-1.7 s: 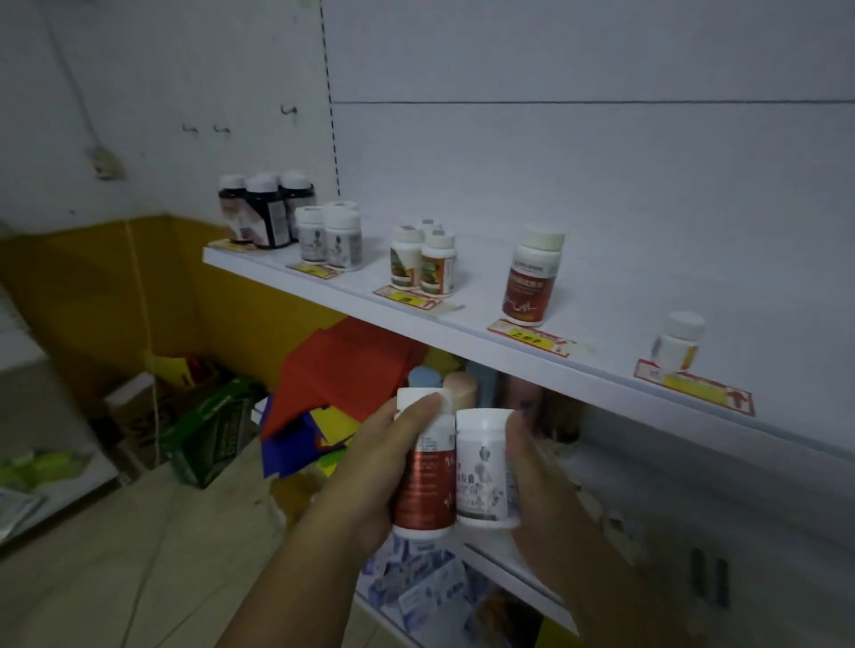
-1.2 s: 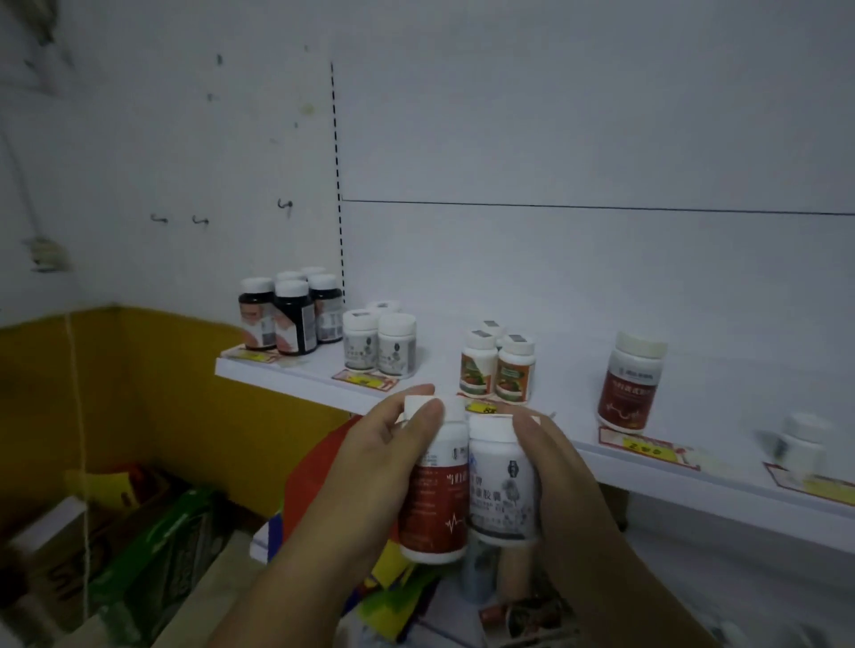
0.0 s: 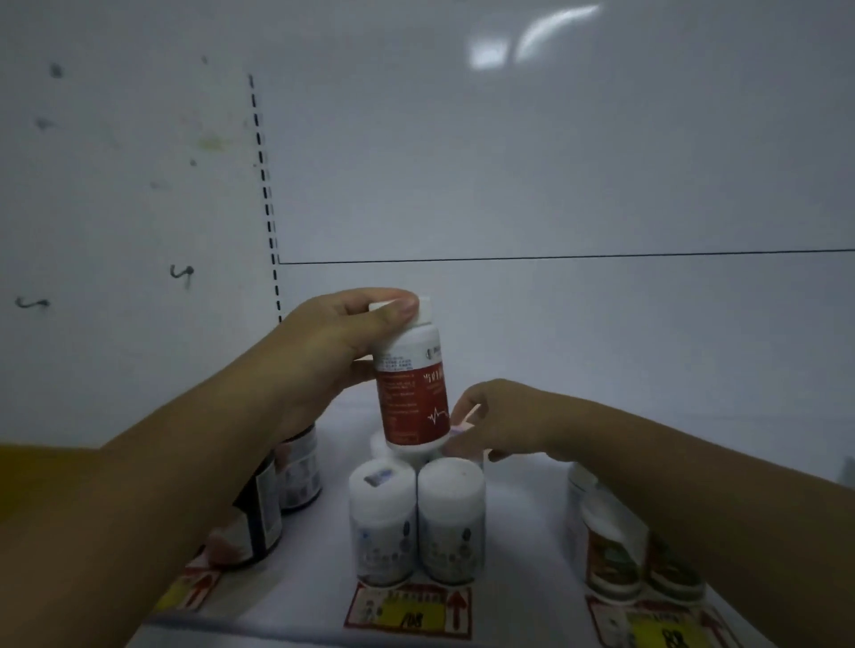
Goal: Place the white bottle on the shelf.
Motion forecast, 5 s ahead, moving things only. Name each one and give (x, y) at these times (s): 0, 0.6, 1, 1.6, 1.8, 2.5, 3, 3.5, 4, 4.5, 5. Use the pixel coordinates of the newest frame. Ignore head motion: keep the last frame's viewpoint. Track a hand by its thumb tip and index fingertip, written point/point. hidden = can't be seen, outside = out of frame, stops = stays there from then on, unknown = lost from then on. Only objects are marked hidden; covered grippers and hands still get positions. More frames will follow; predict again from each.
white bottle with grey label: (464, 444) (480, 463) (491, 477) stops
white bottle with red label: (412, 377) outside outside outside stops
left hand: (410, 305)/(425, 305) outside outside outside/(824, 393) outside outside outside outside outside unknown
right hand: (433, 449)/(443, 427) outside/(849, 287) outside outside outside outside outside outside outside unknown

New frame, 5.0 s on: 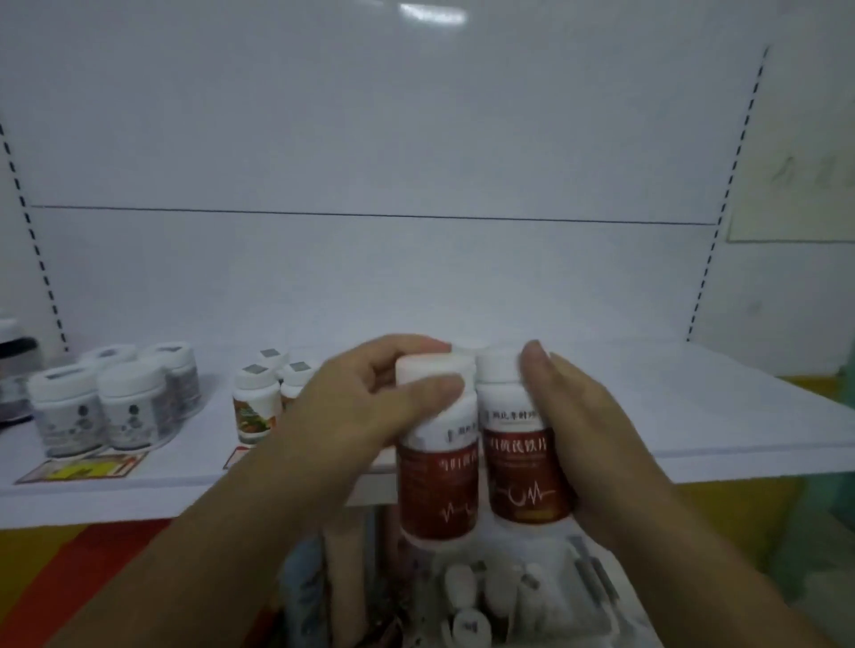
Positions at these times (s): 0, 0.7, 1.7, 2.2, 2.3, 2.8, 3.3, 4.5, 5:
white bottle with red label: (437, 449) (420, 323) (427, 332) stops
white bottle with red label: (522, 436) (467, 324) (466, 332) stops
white bottle with red label: hidden hidden hidden (493, 640) (493, 640) (466, 582) (464, 578) outside outside
white bottle with red label: hidden hidden hidden (500, 598) (500, 598) (500, 598) (500, 578) outside outside
left hand: (453, 399)/(462, 351) (418, 327)/(429, 310) (474, 266)/(453, 236) (562, 561)/(554, 518) (531, 576)/(525, 538) (460, 596)/(456, 569) (482, 589)/(461, 572) outside/(446, 635) (422, 572)/(423, 517)
right hand: (529, 349)/(480, 361) (459, 314)/(456, 317) (490, 277)/(489, 246) (585, 571)/(615, 572) (591, 592)/(612, 595) (533, 604)/(524, 566) (488, 574)/(498, 550) outside/(450, 627) (502, 537)/(431, 535)

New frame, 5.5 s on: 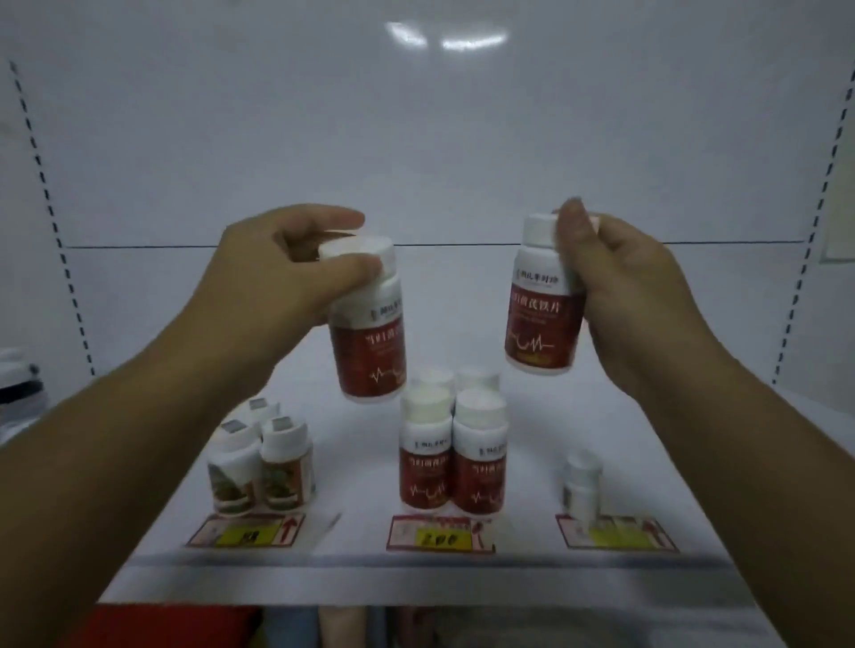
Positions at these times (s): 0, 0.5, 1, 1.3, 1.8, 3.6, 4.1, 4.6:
white bottle with red label: (365, 318) (427, 312) (440, 362) stops
white bottle with red label: (546, 294) (489, 325) (472, 363) (482, 365) stops
small white bottle with yellow label: hidden hidden hidden hidden hidden outside outside (702, 572)
left hand: (370, 248)/(367, 209) (433, 281)/(428, 264) (434, 375)/(446, 359) (450, 312)/(432, 298) (453, 325)/(439, 280) outside outside (584, 609)/(593, 581)
right hand: (566, 199)/(538, 223) (484, 282)/(484, 288) (459, 359)/(460, 359) (473, 305)/(480, 291) (488, 369)/(486, 303) outside outside (696, 538)/(684, 509)

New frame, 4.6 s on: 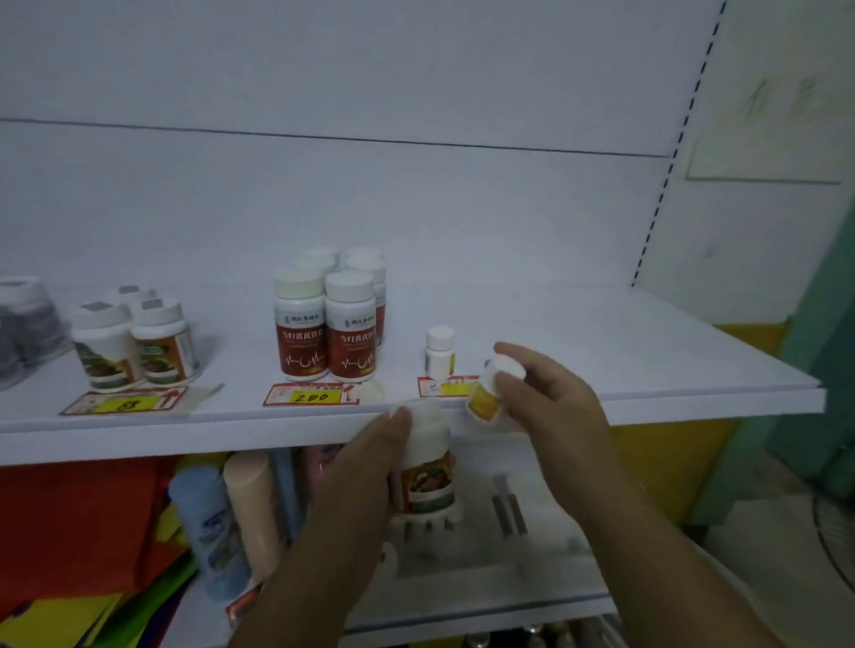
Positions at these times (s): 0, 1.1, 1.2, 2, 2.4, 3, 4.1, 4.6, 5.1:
white bottle with green and orange label: (425, 462) (219, 300) (163, 247) (186, 299) (190, 317) stops
small white bottle with yellow label: (493, 389) (465, 347) stops
small white bottle with yellow label: hidden hidden hidden hidden hidden hidden hidden (440, 500) (459, 547)
small white bottle with yellow label: hidden hidden hidden hidden hidden hidden hidden (462, 495) (505, 546)
left hand: (401, 418)/(421, 406) (203, 244)/(190, 216) (85, 217)/(100, 206) (111, 296)/(108, 269) (8, 200)/outside (331, 269)/(340, 237) unknown
right hand: (499, 370)/(491, 349) (201, 241)/(205, 243) (156, 208)/(172, 190) (173, 294)/(174, 290) (191, 208)/(224, 170) (366, 328)/(357, 240) unknown

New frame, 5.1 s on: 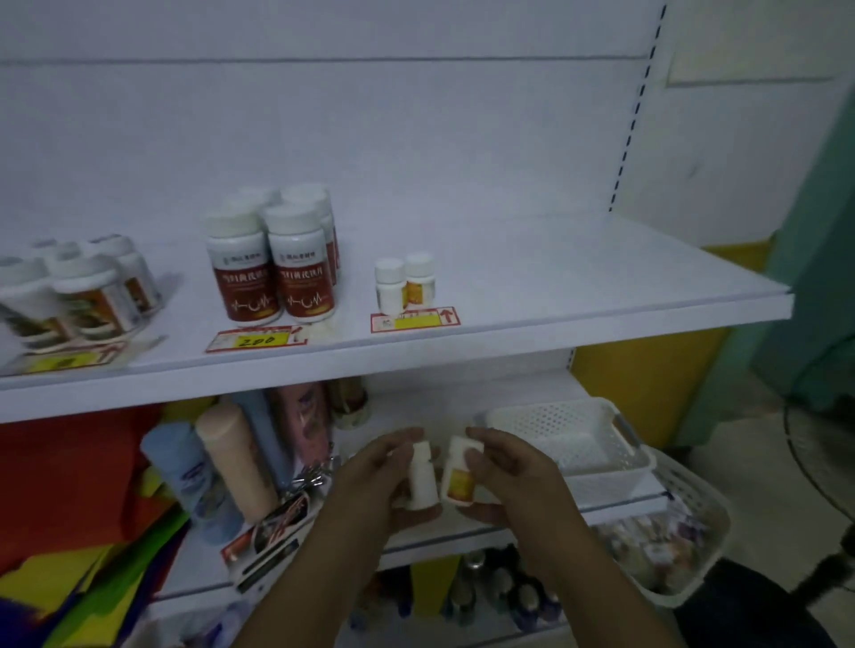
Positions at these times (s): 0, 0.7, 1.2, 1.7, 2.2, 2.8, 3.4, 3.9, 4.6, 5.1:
small white bottle with yellow label: (421, 476) (440, 378) (389, 185) (390, 238) (392, 248) (394, 258) stops
small white bottle with yellow label: (462, 470) (496, 379) (455, 224) (418, 243) (418, 243) (422, 248) stops
left hand: (408, 443)/(424, 435) (423, 365)/(435, 328) (390, 158)/(387, 139) (399, 218)/(404, 198) (396, 221)/(404, 219) (407, 289)/(391, 214) (414, 243)/(389, 192) (509, 229)/(487, 173) (341, 473)/(345, 465) unknown
right hand: (465, 449)/(461, 433) (506, 365)/(498, 330) (467, 202)/(454, 185) (421, 237)/(412, 226) (410, 256)/(411, 237) (414, 285)/(412, 241) (443, 220)/(430, 219) (528, 279)/(515, 225) (448, 487)/(442, 466) (400, 472)/(404, 437)

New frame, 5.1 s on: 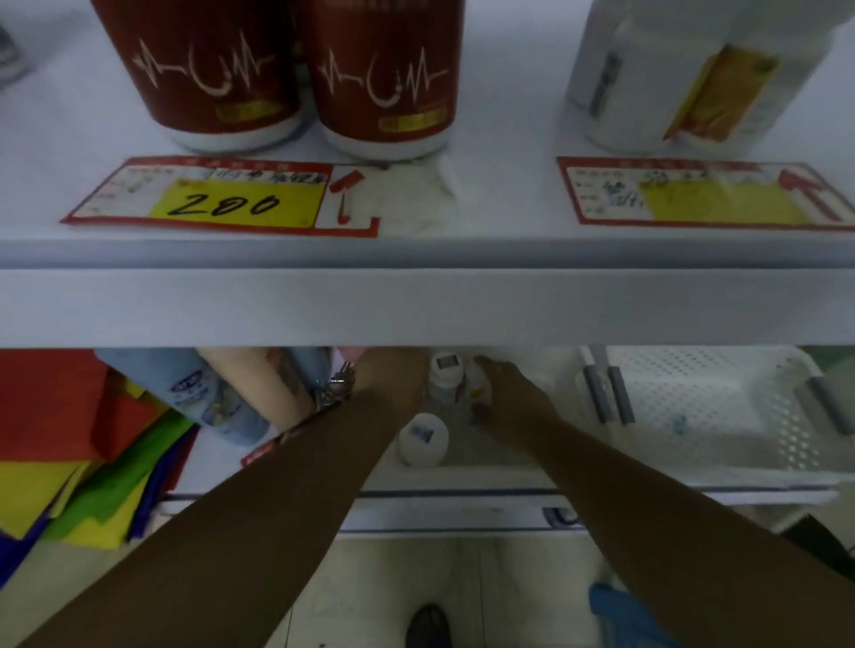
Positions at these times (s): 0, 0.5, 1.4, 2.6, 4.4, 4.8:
small white bottle with yellow label: (477, 387) (522, 379) hidden outside outside outside
white bottle with grey label: (423, 440) (423, 440) (423, 440) hidden (442, 426) (434, 406)
white bottle with green and orange label: (446, 375) (446, 375) (446, 375) hidden hidden (466, 374)
right hand: (470, 401)/(479, 353) (512, 367)/(531, 353) unknown

